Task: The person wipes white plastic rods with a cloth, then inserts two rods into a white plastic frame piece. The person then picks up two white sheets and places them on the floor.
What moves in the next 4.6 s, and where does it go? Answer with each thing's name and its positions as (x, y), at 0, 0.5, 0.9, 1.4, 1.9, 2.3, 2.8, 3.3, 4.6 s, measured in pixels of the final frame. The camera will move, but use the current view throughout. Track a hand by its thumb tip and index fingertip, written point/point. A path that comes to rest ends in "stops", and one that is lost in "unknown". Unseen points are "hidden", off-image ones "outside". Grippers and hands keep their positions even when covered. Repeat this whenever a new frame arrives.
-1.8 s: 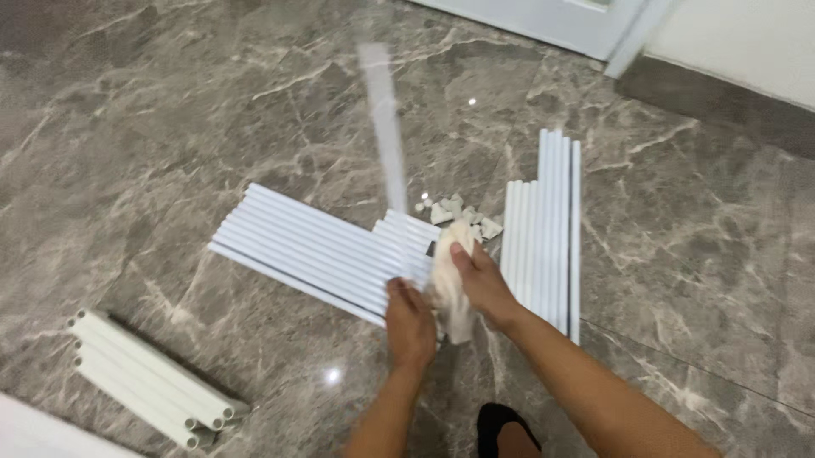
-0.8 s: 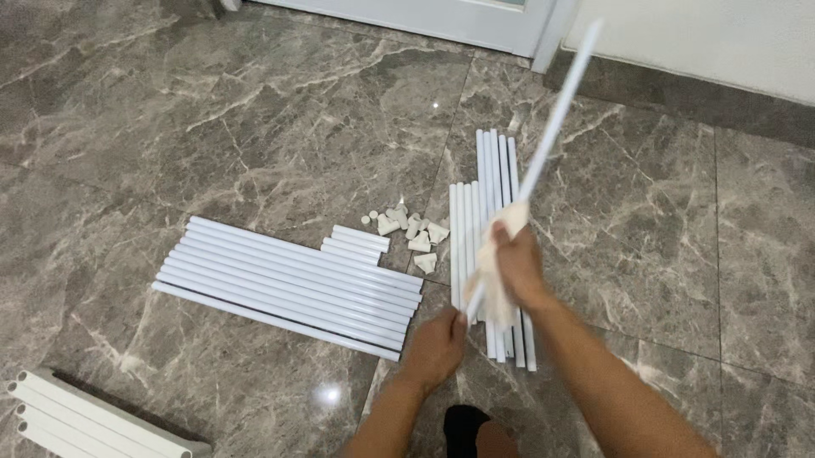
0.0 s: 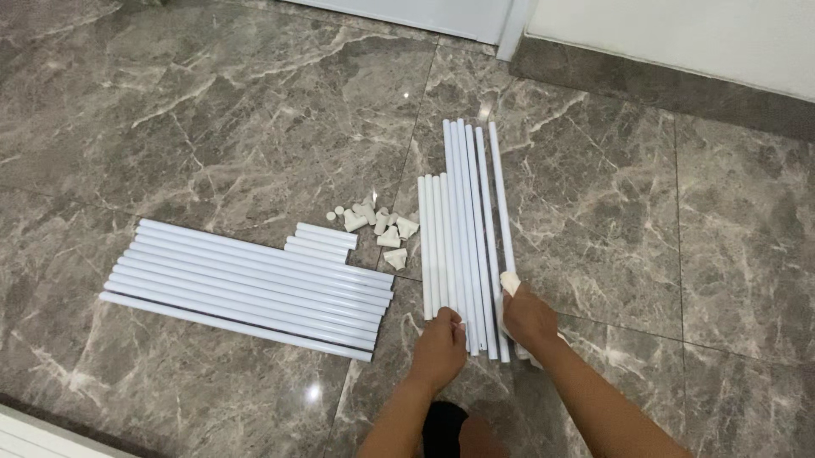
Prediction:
cream wiping cloth: (516, 295) (514, 302) (508, 292) (404, 303) (390, 312) (376, 270) (548, 208) (475, 259) (517, 313)
long white plastic rod: (236, 327) (236, 327) (236, 327) (243, 326) (213, 333) (361, 193) (473, 262) (503, 155) (505, 241)
left hand: (461, 327)/(456, 325) (455, 329)/(450, 320) (433, 331)/(431, 321) (326, 335)/(304, 350) (279, 344)/(278, 352) (380, 310)/(374, 297) (383, 347)/(380, 342) (446, 306)/(449, 306) (458, 329)/(448, 315)
right hand: (507, 294)/(520, 296) (505, 296)/(515, 297) (505, 286)/(511, 283) (395, 292)/(411, 271) (380, 301)/(399, 281) (373, 264)/(385, 258) (583, 154)/(563, 165) (472, 221)/(468, 222) (515, 308)/(524, 301)

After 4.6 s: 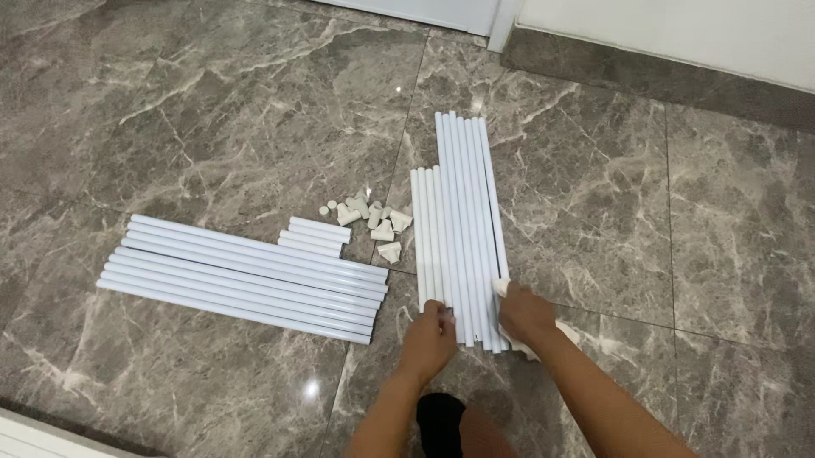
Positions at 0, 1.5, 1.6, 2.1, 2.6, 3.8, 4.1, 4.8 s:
cream wiping cloth: (509, 305) (384, 322) (387, 316) (434, 270) (468, 257) (540, 303) (533, 305) (517, 306)
long white plastic rod: (233, 312) (193, 329) (175, 322) (467, 183) (498, 203) (527, 235) (522, 237) (504, 235)
left hand: (452, 322)/(441, 308) (276, 346)/(273, 356) (260, 346)/(260, 352) (402, 309)/(400, 314) (411, 316)/(411, 317) (475, 326)/(465, 318) (468, 328)/(460, 319) (440, 338)/(432, 322)
right hand: (508, 301)/(516, 293) (371, 311)/(384, 299) (371, 297)/(385, 278) (431, 215)/(423, 227) (476, 215)/(465, 225) (535, 303)/(548, 305) (529, 305)/(542, 299) (519, 306)/(519, 279)

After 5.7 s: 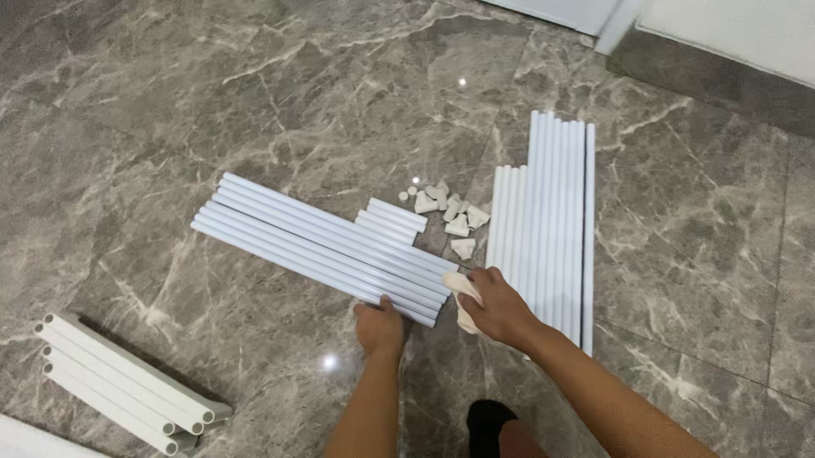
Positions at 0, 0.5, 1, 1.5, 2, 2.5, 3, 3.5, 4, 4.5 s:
cream wiping cloth: (463, 299) (465, 297) (506, 265) (625, 244) (569, 279) (602, 317) (592, 320) (571, 295) (465, 289) (460, 291)
long white plastic rod: (313, 274) (287, 279) (564, 158) (608, 244) (648, 154) (605, 254) (592, 251) stops
long white plastic rod: (317, 266) (317, 266) (317, 266) (317, 266) (317, 266) (317, 266) (317, 266) (317, 266) (318, 264) (293, 265)
left hand: (385, 296)/(372, 309) (344, 309)/(334, 316) (480, 303)/(475, 301) (474, 329)/(466, 321) (555, 320)/(540, 310) (557, 333)/(542, 318) (544, 334)/(530, 318) (491, 318)/(481, 308) (397, 290)/(392, 302) (363, 296)/(358, 304)
right hand: (463, 296)/(472, 278) (461, 281)/(467, 263) (499, 231)/(500, 231) (660, 203)/(638, 207) (560, 253)/(573, 258) (592, 322)/(604, 323) (593, 325)/(600, 315) (569, 298)/(580, 293) (462, 291)/(465, 267) (453, 289)/(467, 273)

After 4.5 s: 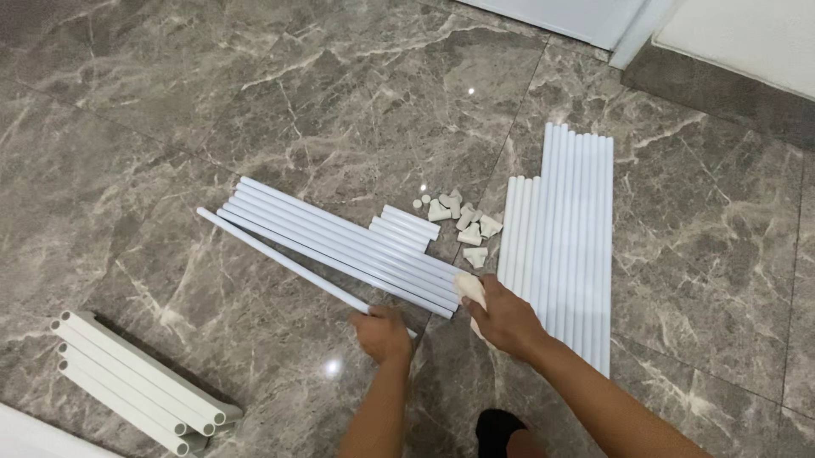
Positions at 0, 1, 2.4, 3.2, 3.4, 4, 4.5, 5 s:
cream wiping cloth: (474, 303) (688, 247) (613, 335) (614, 334) (611, 332) (502, 318) (494, 322) (484, 293)
long white plastic rod: (307, 272) (641, 275) (622, 265) (618, 262) (617, 260) (624, 261) stops
long white plastic rod: (335, 263) (335, 263) (335, 263) (335, 263) (335, 263) (335, 268) (331, 271) (395, 172)
left hand: (375, 305)/(369, 313) (476, 341)/(470, 334) (566, 343)/(555, 334) (545, 342)/(534, 333) (545, 339)/(534, 330) (409, 297)/(399, 309) (400, 302)/(386, 315) (412, 285)/(409, 288)
right hand: (466, 301)/(480, 285) (742, 205)/(715, 203) (612, 338)/(618, 339) (622, 340)/(620, 310) (622, 337)/(619, 305) (500, 311)/(501, 302) (484, 295)/(475, 283) (498, 265)/(485, 262)

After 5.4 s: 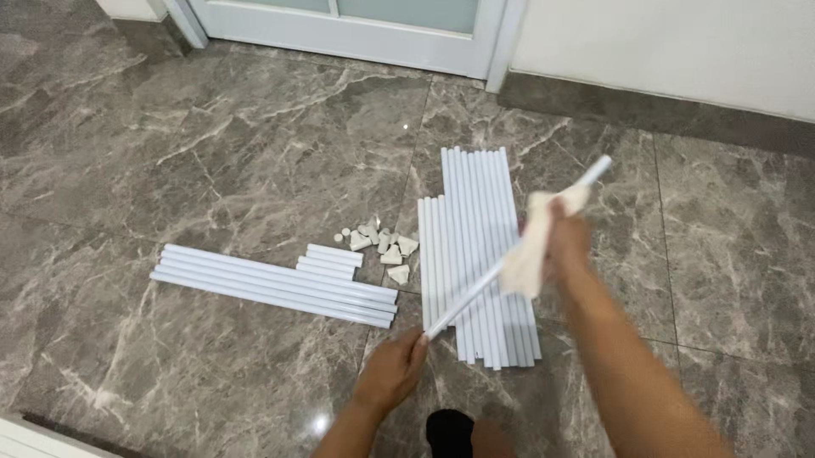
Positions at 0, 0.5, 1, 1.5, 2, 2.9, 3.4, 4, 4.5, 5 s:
cream wiping cloth: (536, 239) (478, 294) (525, 303) (539, 315) (538, 315) (457, 300) (425, 319) (409, 309) (499, 239) (465, 284)
long white plastic rod: (514, 249) (524, 210) (528, 234) (529, 258) stops
long white plastic rod: (270, 300) (270, 300) (270, 300) (270, 300) (270, 300) (270, 300) (274, 299) (213, 288) (501, 235) (508, 191)
left hand: (425, 339)/(421, 344) (462, 303)/(459, 305) (498, 331)/(487, 323) (497, 333)/(486, 324) (488, 335)/(478, 326) (394, 322)/(386, 329) (357, 317)/(347, 327) (294, 334)/(291, 342) (413, 339)/(410, 337) (456, 300)/(459, 305)
right hand: (560, 207)/(539, 210) (484, 251)/(475, 263) (520, 292)/(531, 296) (536, 318)/(547, 318) (540, 321)/(540, 315) (458, 301)/(466, 286) (423, 311)/(425, 298) (403, 287)/(404, 276) (511, 205)/(498, 223) (479, 249)/(470, 254)

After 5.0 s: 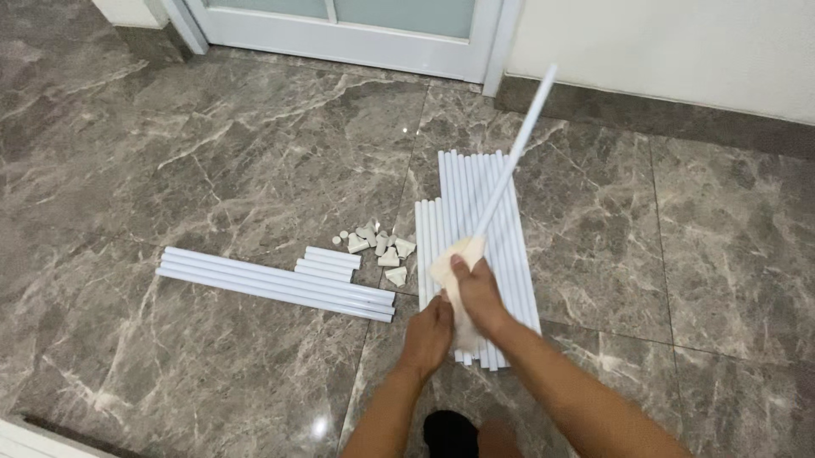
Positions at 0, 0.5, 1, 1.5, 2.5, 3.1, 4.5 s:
cream wiping cloth: (458, 282) (537, 290) (545, 310) (545, 305) (410, 305) (400, 310) (502, 278)
long white plastic rod: (499, 190) (535, 222) (535, 257) stops
long white plastic rod: (274, 295) (274, 295) (274, 295) (274, 295) (270, 290) (252, 307) (543, 191)
left hand: (449, 298)/(452, 303) (503, 336)/(489, 331) (494, 330)/(482, 324) (484, 333)/(473, 326) (356, 306)/(347, 315) (327, 333)/(318, 342) (490, 322)/(480, 321)
right hand: (472, 248)/(464, 253) (527, 292)/(544, 294) (540, 316)/(553, 316) (550, 310)/(555, 304) (410, 297)/(415, 281) (392, 294)/(395, 287) (498, 253)/(504, 254)

